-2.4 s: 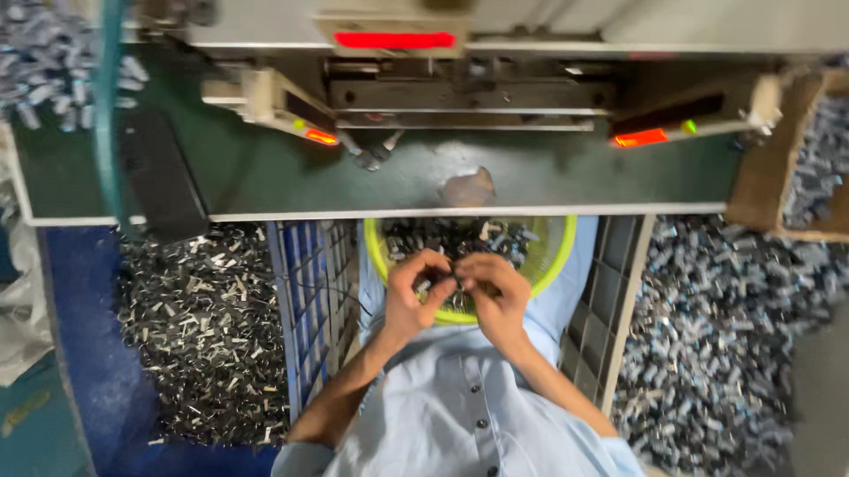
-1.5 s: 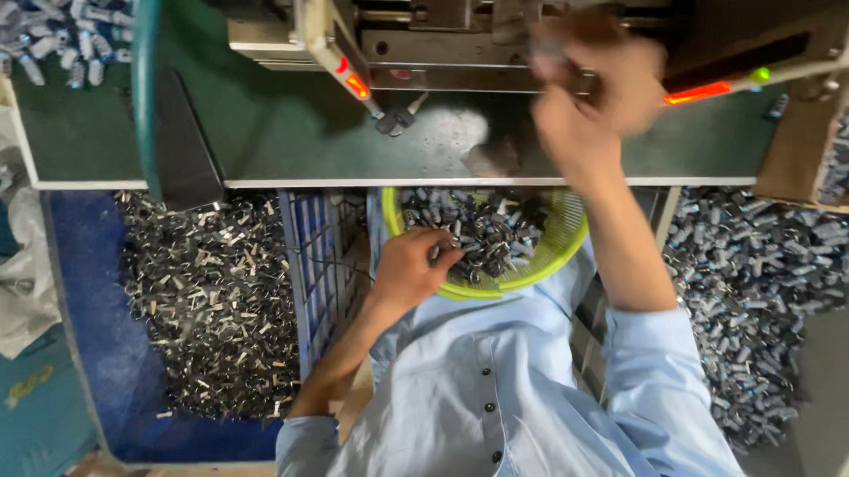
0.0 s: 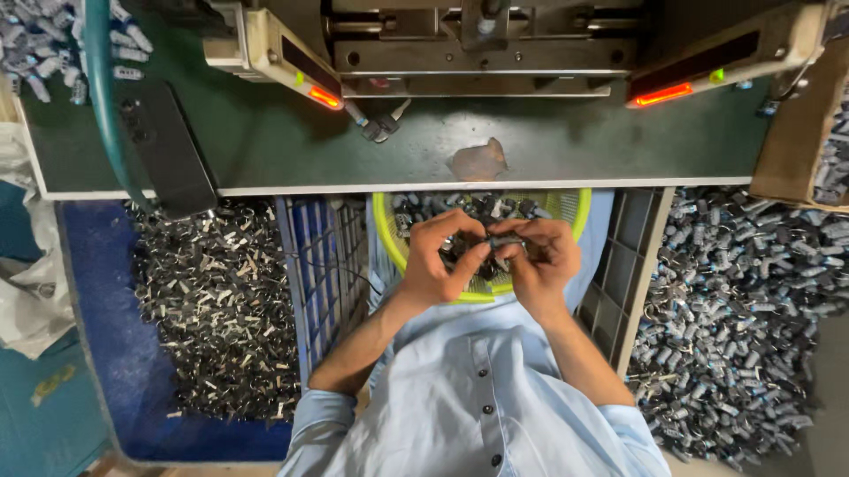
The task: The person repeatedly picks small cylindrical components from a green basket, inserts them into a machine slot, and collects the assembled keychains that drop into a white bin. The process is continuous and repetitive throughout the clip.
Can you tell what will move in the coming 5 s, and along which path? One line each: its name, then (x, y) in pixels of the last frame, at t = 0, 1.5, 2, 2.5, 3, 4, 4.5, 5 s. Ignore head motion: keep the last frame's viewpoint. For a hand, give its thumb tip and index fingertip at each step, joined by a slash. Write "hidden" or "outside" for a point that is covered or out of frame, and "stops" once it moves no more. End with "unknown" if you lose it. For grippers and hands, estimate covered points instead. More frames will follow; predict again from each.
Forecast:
grey and blue lock cylinder: (501, 241) (482, 36) hidden hidden hidden hidden hidden hidden
grey and blue lock cylinder: hidden hidden (461, 239) (485, 244) (505, 229) hidden hidden hidden
grey and blue lock cylinder: hidden hidden hidden hidden hidden (450, 229) (475, 228) hidden
left hand: (480, 252)/(475, 240) (495, 258)/(486, 240) (447, 235)/(450, 225) (468, 256)/(463, 243) (453, 274)/(457, 268) (440, 233)/(433, 225) (453, 284)/(453, 273) (464, 275)/(450, 256)
right hand: (502, 243)/(523, 232) (537, 95)/(517, 76) (482, 263)/(491, 235) (489, 244)/(496, 231) (502, 232)/(514, 220) (455, 234)/(460, 204) (479, 227)/(492, 218) unknown

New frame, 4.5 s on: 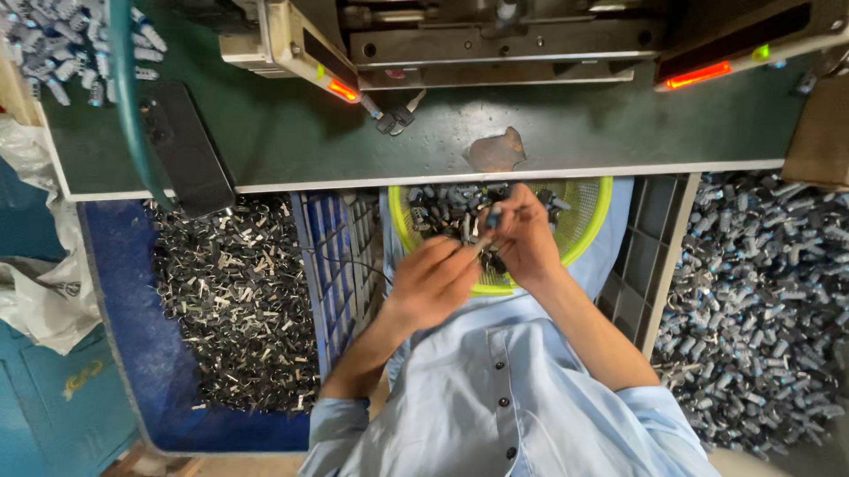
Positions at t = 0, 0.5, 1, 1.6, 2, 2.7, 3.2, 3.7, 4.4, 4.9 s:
grey and blue lock cylinder: hidden hidden hidden (514, 241) (505, 235) (457, 230) (486, 224) (516, 229) (502, 237) (518, 228)
black-headed key: hidden hidden hidden (492, 244) (475, 238) (432, 263) hidden hidden hidden hidden
left hand: (473, 276)/(473, 265) (482, 266)/(467, 248) (474, 250)/(473, 240) (504, 239)/(498, 230) (491, 236)/(488, 227) (419, 319)/(409, 311) (445, 257)/(436, 233) (494, 242)/(491, 242) (486, 255)/(485, 253) (458, 232)/(456, 227)

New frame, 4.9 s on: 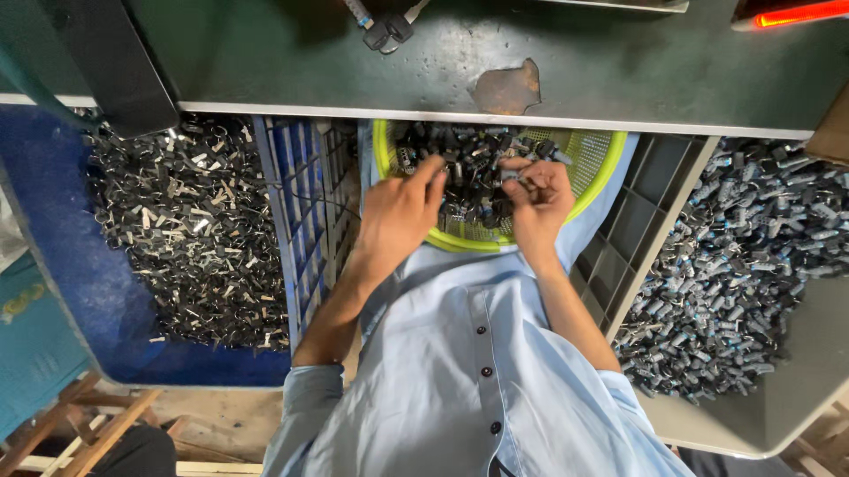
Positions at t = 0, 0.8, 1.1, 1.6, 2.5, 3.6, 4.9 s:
left hand: (447, 177)/(445, 170) (465, 228)/(471, 192) (448, 205)/(459, 194) (463, 194)/(451, 182) (399, 204)/(409, 196) (468, 215)/(485, 203) (414, 188)/(424, 177)
right hand: (506, 181)/(526, 173) (664, 161)/(682, 156) outside (470, 197)/(481, 180) (478, 130)/(478, 101) (507, 208)/(520, 192) outside

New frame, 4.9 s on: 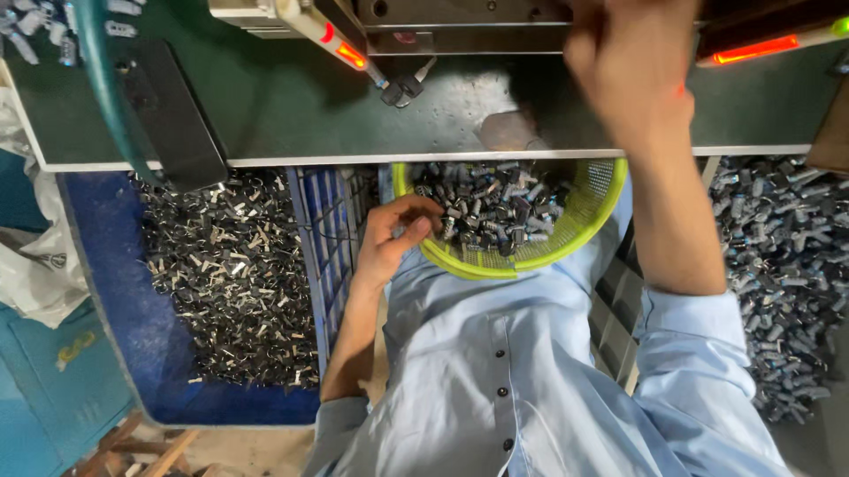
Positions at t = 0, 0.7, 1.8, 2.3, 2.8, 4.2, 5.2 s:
left hand: (430, 225)/(438, 214) (468, 220)/(476, 195) (471, 219)/(472, 207) (457, 231)/(460, 238) (493, 225)/(484, 212) (439, 236)/(446, 224) (488, 183)/(492, 150)
right hand: (601, 30)/(574, 10) (504, 213)/(501, 196) (598, 108)/(625, 110) (599, 52)/(584, 36) (504, 225)/(515, 219) unknown

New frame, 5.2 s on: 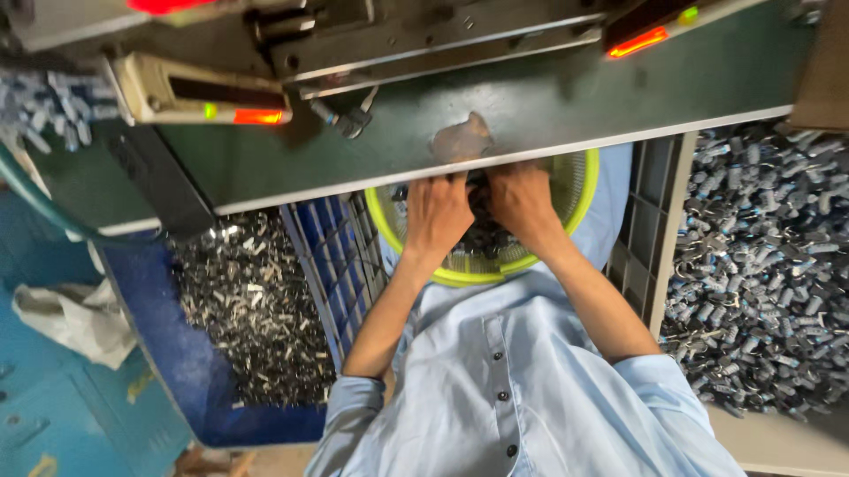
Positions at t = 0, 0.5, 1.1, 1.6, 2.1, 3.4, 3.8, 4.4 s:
grey and blue lock cylinder: hidden hidden (474, 215) (497, 227) (512, 119) hidden hidden hidden
grey and blue lock cylinder: hidden hidden hidden hidden hidden (472, 211) (501, 141) hidden
left hand: (470, 187)/(467, 154) (457, 251)/(467, 235) (450, 270)/(439, 246) (460, 255)/(469, 248) (422, 229)/(428, 218) (444, 248)/(445, 230) (395, 295)/(415, 280) (459, 218)/(456, 216)
right hand: (491, 188)/(487, 162) (504, 236)/(495, 213) (496, 213)/(501, 206) (500, 230)/(516, 219) (521, 122)/(540, 117) (481, 210)/(493, 198) (503, 133)/(530, 130) (487, 22)/(452, 8)

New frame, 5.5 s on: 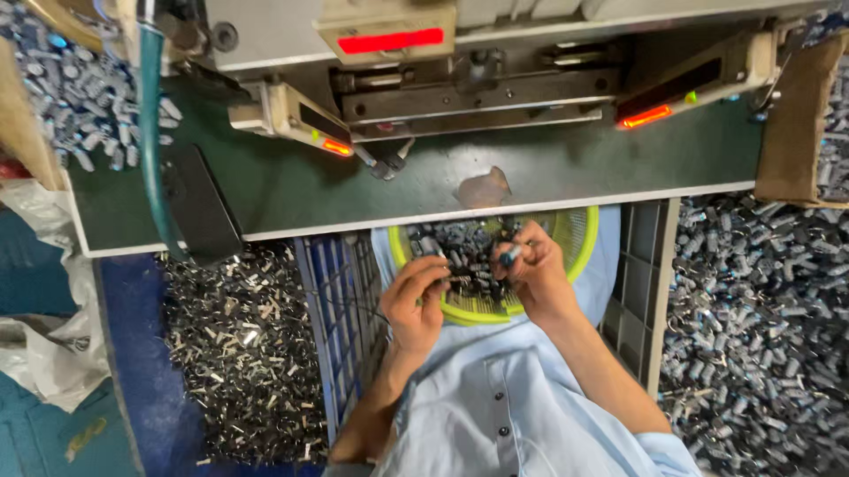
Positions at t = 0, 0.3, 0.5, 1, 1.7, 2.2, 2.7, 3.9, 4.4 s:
grey and blue lock cylinder: (511, 254) (503, 200) (504, 89) (483, 59) (483, 59) hidden hidden hidden hidden
grey and blue lock cylinder: hidden hidden hidden hidden (469, 257) (449, 271) (455, 277) (485, 59) (483, 62)
black-headed key: hidden hidden hidden hidden (438, 274) (416, 280) (415, 297) hidden hidden
left hand: (440, 275)/(443, 267) (435, 280)/(452, 290) (444, 276)/(457, 287) (429, 275)/(444, 285) (452, 269)/(447, 263) (426, 294)/(419, 277) (448, 288)/(432, 293) (470, 250)/(468, 247) (478, 255)/(475, 240)
right hand: (507, 254)/(518, 242) (519, 199)/(523, 204) (525, 114)/(515, 99) (511, 170)/(497, 183) (471, 261)/(476, 245) (452, 263)/(468, 256) (454, 273)/(475, 267) (501, 67)/(490, 62) (509, 262)/(506, 242)

